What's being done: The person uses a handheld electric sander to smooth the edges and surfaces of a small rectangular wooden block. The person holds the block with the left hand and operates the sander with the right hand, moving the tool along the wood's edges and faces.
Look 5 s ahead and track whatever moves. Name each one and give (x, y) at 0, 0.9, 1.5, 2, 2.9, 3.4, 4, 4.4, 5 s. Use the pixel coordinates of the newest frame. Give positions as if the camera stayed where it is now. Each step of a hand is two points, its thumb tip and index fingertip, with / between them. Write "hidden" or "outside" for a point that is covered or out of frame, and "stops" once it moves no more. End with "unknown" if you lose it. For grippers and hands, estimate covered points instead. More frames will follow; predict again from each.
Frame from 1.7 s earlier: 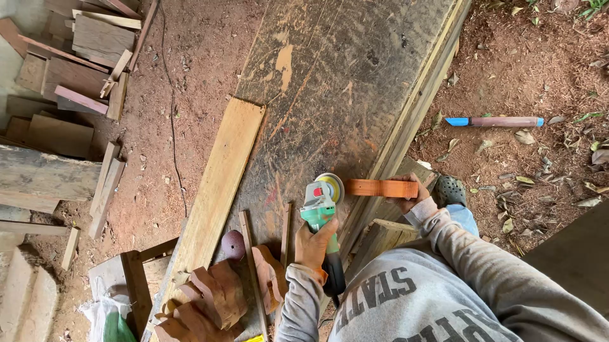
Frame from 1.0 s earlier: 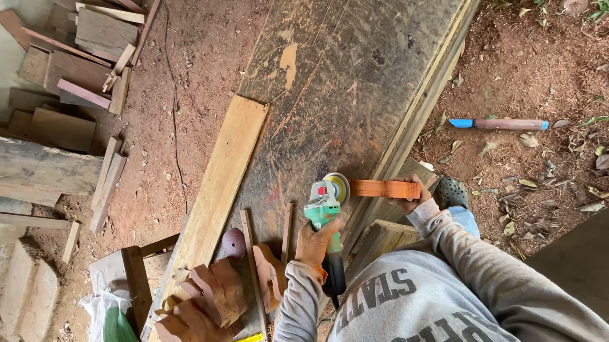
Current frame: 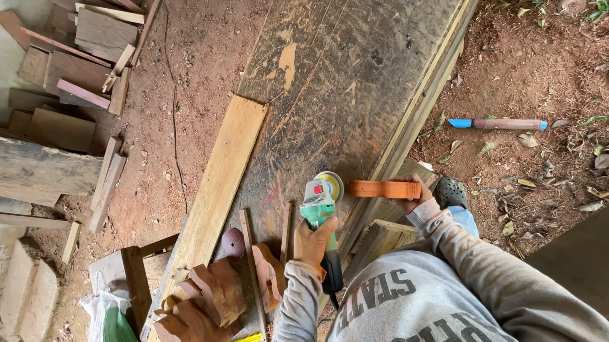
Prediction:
green handheld electric sander: (321, 222) (340, 220) (330, 224) (342, 225) (341, 220) (332, 217) (330, 222) (335, 222) (326, 225)
left hand: (338, 219)/(329, 225) (362, 221)/(337, 215) (350, 221)/(330, 215) (365, 228)/(341, 221) (363, 223)/(339, 218) (356, 219)/(333, 215) (356, 221)/(338, 221) (356, 222)/(341, 222) (343, 222)/(336, 228)
right hand: (407, 175)/(403, 180) (388, 196)/(397, 175) (394, 194)/(398, 176) (394, 193)/(397, 175) (392, 194)/(395, 175) (387, 193)/(394, 175) (389, 194)/(398, 179) (391, 201)/(401, 183) (413, 175)/(409, 178)

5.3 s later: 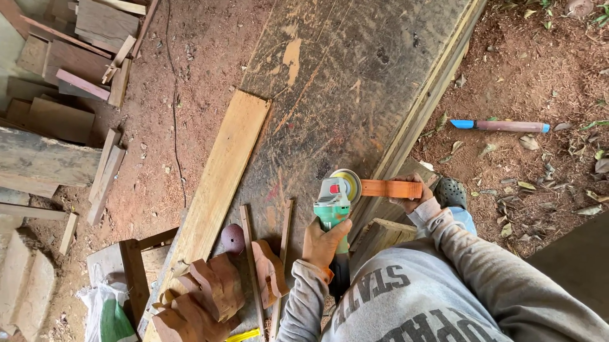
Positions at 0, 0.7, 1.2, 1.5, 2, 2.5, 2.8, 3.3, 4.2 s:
green handheld electric sander: (332, 219) (339, 220) (328, 220) (320, 223) (296, 243) (292, 257) (292, 258) (311, 237) (352, 215)
small orange-brown wooden block: (388, 189) (388, 189) (387, 188) (384, 188) (375, 189) (376, 179) (372, 181) (376, 182) (397, 186)
left hand: (351, 218)/(340, 221) (361, 225)/(335, 219) (352, 219)/(335, 216) (339, 219)/(328, 226) (307, 241)/(307, 236) (301, 258)/(303, 254) (303, 260)/(303, 252) (326, 248)/(324, 236) (378, 230)/(356, 218)
right hand: (406, 184)/(408, 179) (389, 197)/(396, 178) (389, 197)/(397, 178) (387, 197)/(399, 182) (393, 204)/(387, 183) (372, 214)/(370, 168) (366, 199)/(380, 169) (376, 194)/(376, 173) (379, 188)/(383, 180)

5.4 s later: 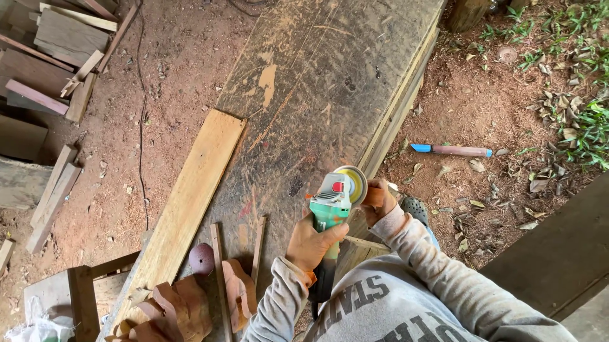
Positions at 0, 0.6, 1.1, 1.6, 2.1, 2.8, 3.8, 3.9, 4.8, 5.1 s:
green handheld electric sander: (330, 219) (327, 220) (318, 216) (334, 225) (325, 224) (307, 221) (336, 220) (335, 220) (317, 213) (306, 222)
small orange-brown wooden block: (372, 195) (367, 194) (362, 193) (377, 193) (366, 191) (359, 191) (378, 193) (376, 193) (364, 190) (359, 192)
left hand: (347, 225)/(337, 222) (351, 229)/(332, 221) (341, 227)/(316, 219) (353, 235)/(340, 230) (348, 234)/(329, 225) (329, 224)/(315, 222) (359, 233)/(342, 225) (358, 233)/(340, 224) (342, 221)/(322, 215) (329, 223)/(315, 223)

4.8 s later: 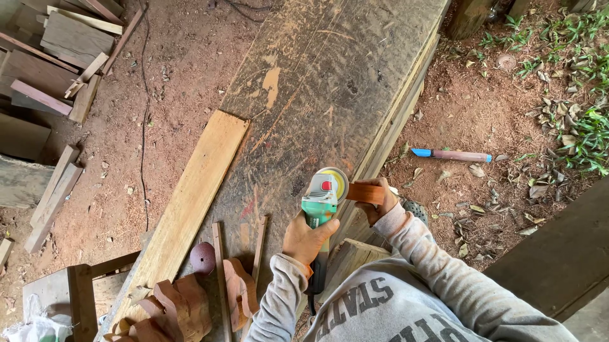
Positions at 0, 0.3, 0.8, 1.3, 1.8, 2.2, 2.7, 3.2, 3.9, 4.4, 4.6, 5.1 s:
green handheld electric sander: (319, 215) (307, 223) (298, 246) (330, 228) (330, 226) (333, 229) (323, 229) (294, 250) (305, 246) (310, 238) (308, 237) (301, 233)
small orange-brown wooden block: (364, 193) (360, 194) (363, 199) (378, 205) (378, 206) (379, 205) (373, 204) (382, 207) (345, 206) (346, 209) (343, 207) (335, 205)
left hand: (343, 222)/(323, 216) (330, 225)/(316, 224) (312, 251)/(309, 245) (354, 240)/(337, 233) (353, 236)/(337, 231) (356, 240)/(334, 233) (348, 234)/(326, 231) (309, 255)/(305, 247) (321, 256)/(312, 243) (334, 245)/(313, 238) (331, 245)/(307, 241) (323, 243)/(296, 242)
right hand: (353, 200)/(363, 182) (352, 201)/(363, 184) (376, 213)/(377, 192) (375, 217)/(378, 196) (376, 215)/(380, 197) (376, 217)/(380, 196) (376, 217)/(381, 198) (400, 227)/(394, 199) (349, 216)/(349, 200) stops

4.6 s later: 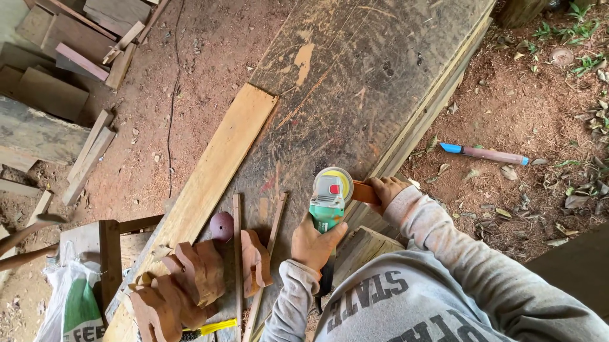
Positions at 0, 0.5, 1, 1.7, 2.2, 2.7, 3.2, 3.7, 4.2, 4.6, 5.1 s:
green handheld electric sander: (326, 216) (320, 212) (328, 220) (320, 214) (314, 213) (320, 215) (329, 217) (332, 215) (325, 211) (333, 213) (326, 208)
left hand: (349, 225)/(325, 220) (342, 223)/(314, 219) (352, 230)/(332, 223) (339, 228)/(312, 222) (337, 221)/(314, 220) (340, 226)/(316, 222) (352, 227)/(329, 220) (356, 225)/(332, 220) (345, 222)/(318, 218) (358, 220)/(332, 211) (350, 217)/(322, 211)

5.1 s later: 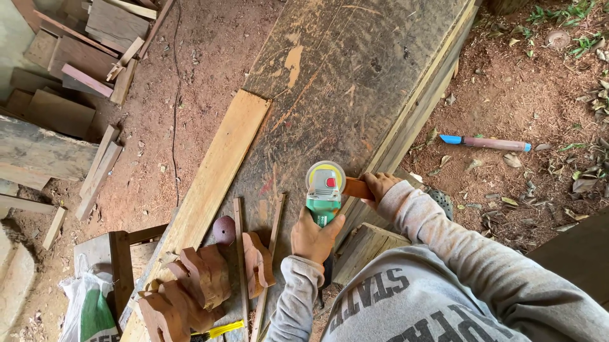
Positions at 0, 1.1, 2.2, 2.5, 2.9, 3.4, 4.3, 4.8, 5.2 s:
green handheld electric sander: (323, 209) (322, 213) (320, 215) (314, 213) (328, 221) (319, 214) (328, 221) (331, 213) (322, 207)
left hand: (346, 217)/(319, 212) (343, 222)/(319, 215) (343, 226)/(317, 220) (335, 226)/(308, 219) (354, 226)/(332, 219) (340, 226)/(315, 222) (344, 232)/(333, 221) (355, 223)/(330, 219) (342, 219)/(316, 216)

